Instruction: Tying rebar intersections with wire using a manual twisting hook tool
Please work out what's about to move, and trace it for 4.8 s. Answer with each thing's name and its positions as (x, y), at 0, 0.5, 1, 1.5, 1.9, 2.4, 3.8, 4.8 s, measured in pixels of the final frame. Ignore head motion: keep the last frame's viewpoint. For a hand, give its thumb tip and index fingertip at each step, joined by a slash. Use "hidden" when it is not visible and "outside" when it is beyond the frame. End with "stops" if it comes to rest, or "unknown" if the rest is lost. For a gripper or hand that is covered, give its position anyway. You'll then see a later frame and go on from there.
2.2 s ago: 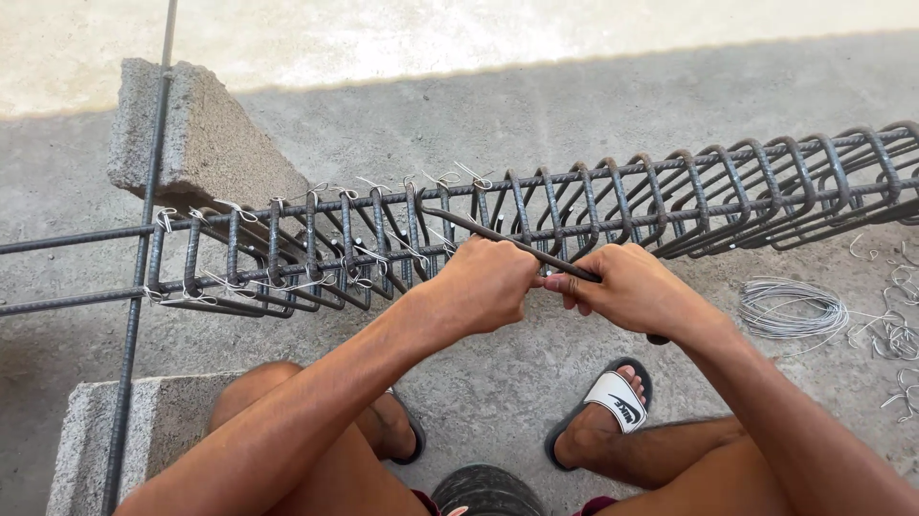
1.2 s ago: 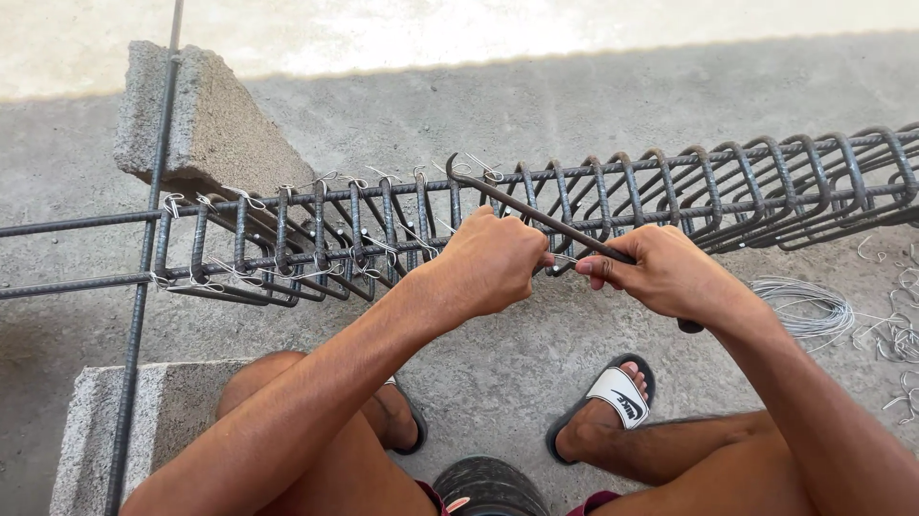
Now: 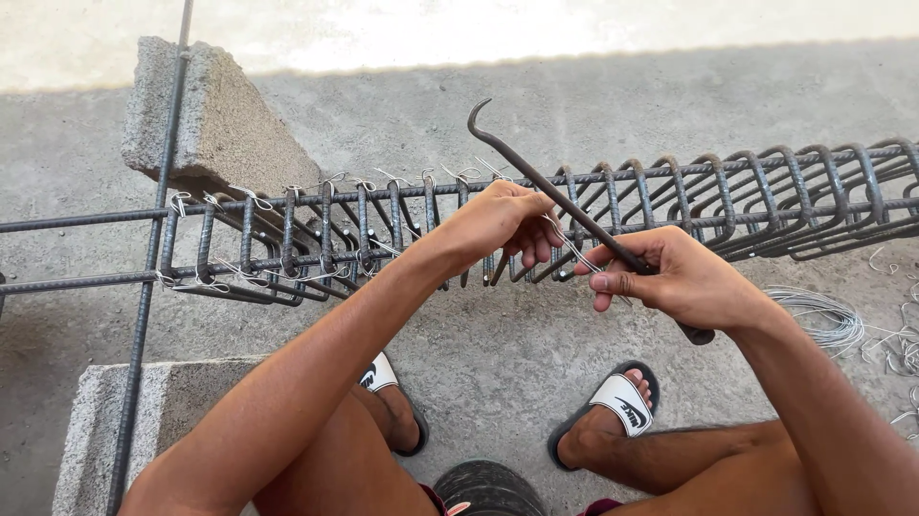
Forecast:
steel rebar tying hook: (584, 222) (605, 197) (613, 180) (616, 178) (613, 177) (618, 183) (563, 240) (557, 240)
short folded piece of tie wire: (573, 248) (583, 238) (573, 203) (569, 207) (566, 205) (548, 200) hidden hidden
left hand: (552, 199)/(554, 245) (558, 179)/(565, 216) (540, 141)/(553, 199) (541, 146)/(548, 200) (537, 144)/(545, 199) (514, 131)/(516, 163) (539, 241)/(522, 172) (538, 240)/(520, 172)
right hand: (596, 287)/(582, 281) (611, 279)/(591, 269) (615, 240)/(602, 249) (607, 260)/(607, 258) (608, 256)/(601, 246) (623, 213)/(600, 233) (559, 259)/(549, 286) (552, 255)/(545, 280)

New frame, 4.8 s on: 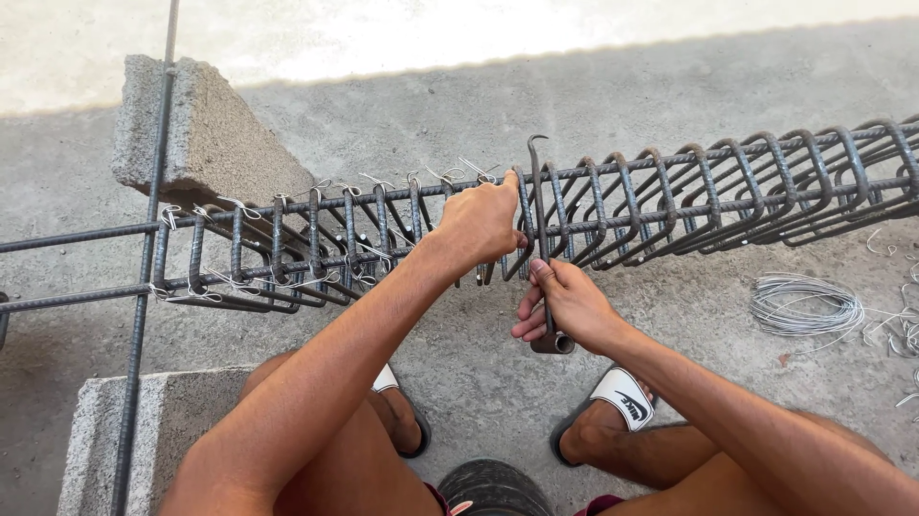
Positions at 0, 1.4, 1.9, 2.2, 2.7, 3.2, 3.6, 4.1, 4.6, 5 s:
steel rebar tying hook: (543, 244) (627, 154) (576, 165) (586, 158) (604, 191) (563, 190) (556, 191) (546, 183) stops
short folded piece of tie wire: hidden (506, 175) (545, 182) (544, 167) (512, 190) (492, 204) stops
left hand: (525, 244)/(505, 177) (510, 136)/(528, 158) (532, 133)/(541, 149) (529, 127)/(537, 145) (483, 152)/(480, 166) (496, 197)/(489, 205) (496, 195)/(494, 202) (500, 189)/(507, 194) stops
right hand: (538, 259)/(533, 284) (614, 181)/(606, 203) (566, 214)/(566, 213) (575, 211)/(574, 212) (604, 229)/(606, 246) (573, 230)/(571, 240) (564, 229)/(566, 236) (554, 225)/(554, 226) (554, 218)/(551, 220) (551, 218)/(547, 215)

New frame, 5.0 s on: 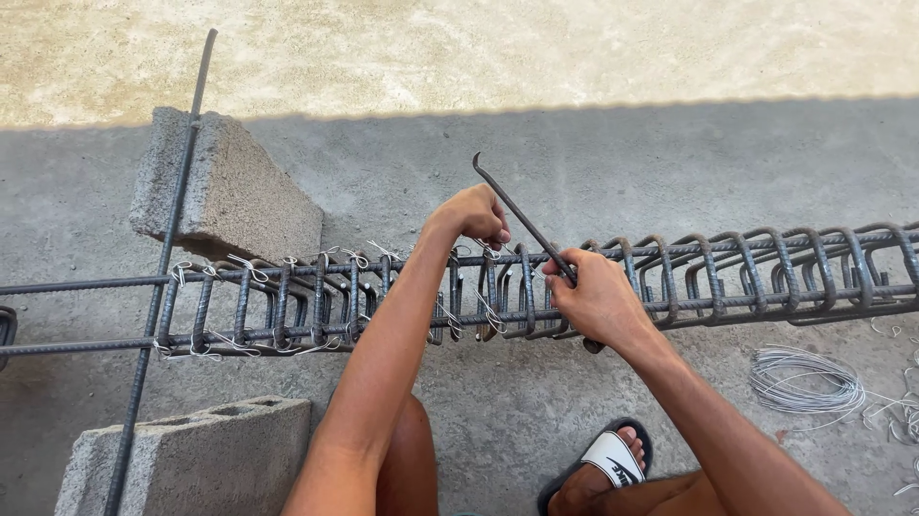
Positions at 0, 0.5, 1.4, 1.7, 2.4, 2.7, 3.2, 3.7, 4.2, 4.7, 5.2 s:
steel rebar tying hook: (543, 244) (536, 241) (558, 196) (555, 198) (548, 196) (570, 191) (595, 206) (617, 260) (618, 350) (585, 348) (581, 354)
short folded piece of tie wire: (490, 251) (487, 249) hidden hidden hidden hidden hidden hidden (518, 242) (507, 237) (516, 238)
left hand: (504, 240)/(507, 242) (498, 238)/(504, 238) (524, 242)/(523, 241) (528, 267)/(519, 243) (541, 250)/(513, 238) (543, 252)/(512, 239) (536, 240)/(514, 239) (520, 233)/(509, 235) stops
right hand: (550, 286)/(545, 281) (546, 283)/(542, 276) (534, 248)/(547, 236) (541, 256)/(550, 238) (545, 244)/(552, 241) (561, 239)/(569, 239) (589, 257)/(595, 258) (628, 282)/(631, 309) (639, 370)/(658, 415) (594, 352)/(599, 390) (597, 365)/(582, 399)

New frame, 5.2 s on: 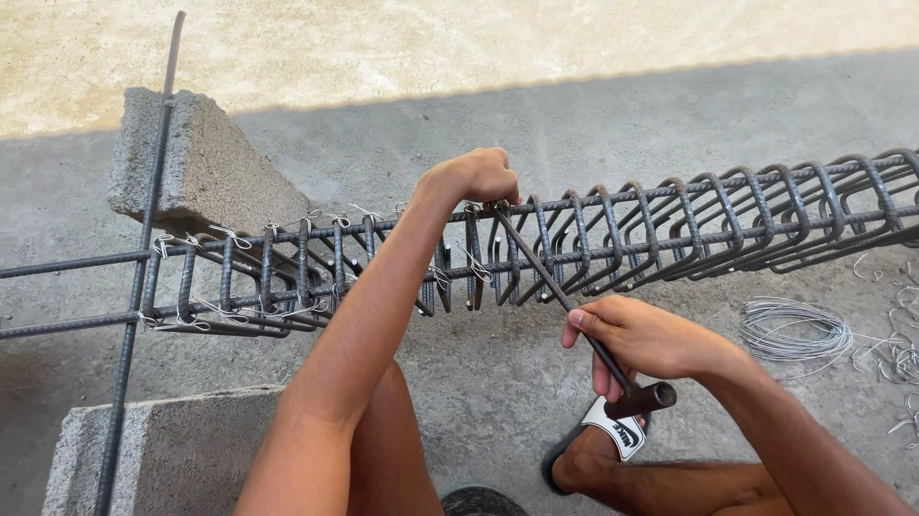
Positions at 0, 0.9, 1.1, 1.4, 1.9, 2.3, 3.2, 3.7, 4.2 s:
steel rebar tying hook: (566, 304) (558, 283) (579, 265) (592, 270) (611, 285) (614, 293) (606, 303) stops
short folded piece of tie wire: (500, 206) (505, 206) (510, 204) (514, 208) (519, 209) (522, 214) (512, 216) stops
left hand: (510, 200)/(500, 204) (518, 200)/(509, 201) (519, 202)/(511, 204) (520, 201)/(515, 212) stops
right hand: (581, 312)/(570, 348) (610, 352)/(577, 266) (638, 325)/(588, 262) (652, 323)/(595, 244) (666, 370)/(630, 270) (647, 338)/(627, 287) (621, 419)/(633, 315) (653, 413)/(649, 307) (638, 418)/(644, 308)

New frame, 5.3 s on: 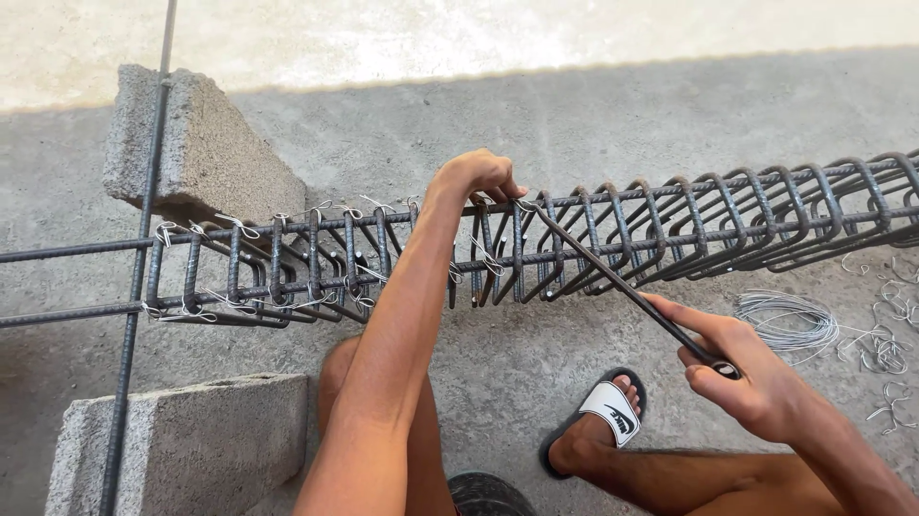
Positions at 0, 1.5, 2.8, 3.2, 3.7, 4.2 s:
left hand: (521, 194)/(511, 203) (510, 281)/(515, 181) (512, 290)/(516, 179) (515, 287)/(511, 177) (510, 286)/(501, 184) (533, 282)/(507, 179)
right hand: (697, 382)/(638, 306) (688, 367)/(640, 296) (712, 372)/(666, 291) (702, 383)/(653, 302) (690, 390)/(644, 317) (705, 381)/(655, 302)

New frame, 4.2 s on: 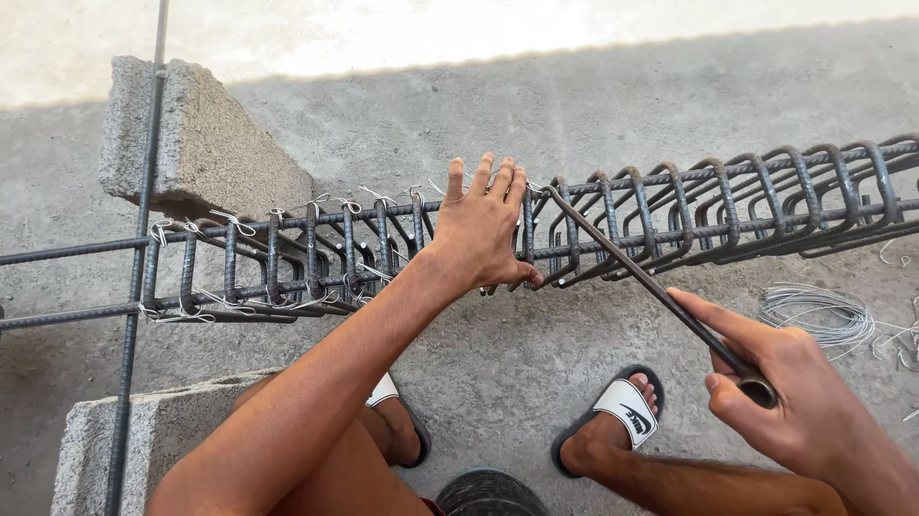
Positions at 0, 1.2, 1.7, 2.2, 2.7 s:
steel rebar tying hook: (650, 285) (638, 269) (641, 246) (610, 219) (587, 216)
left hand: (544, 280)/(517, 174) (538, 283)/(522, 177) (537, 279)/(540, 191) (538, 280)/(509, 211) (547, 277)/(507, 246)
right hand: (722, 388)/(670, 303) (698, 383)/(674, 283) (694, 347)/(671, 262) (649, 289)/(630, 230) (625, 278)/(598, 225)

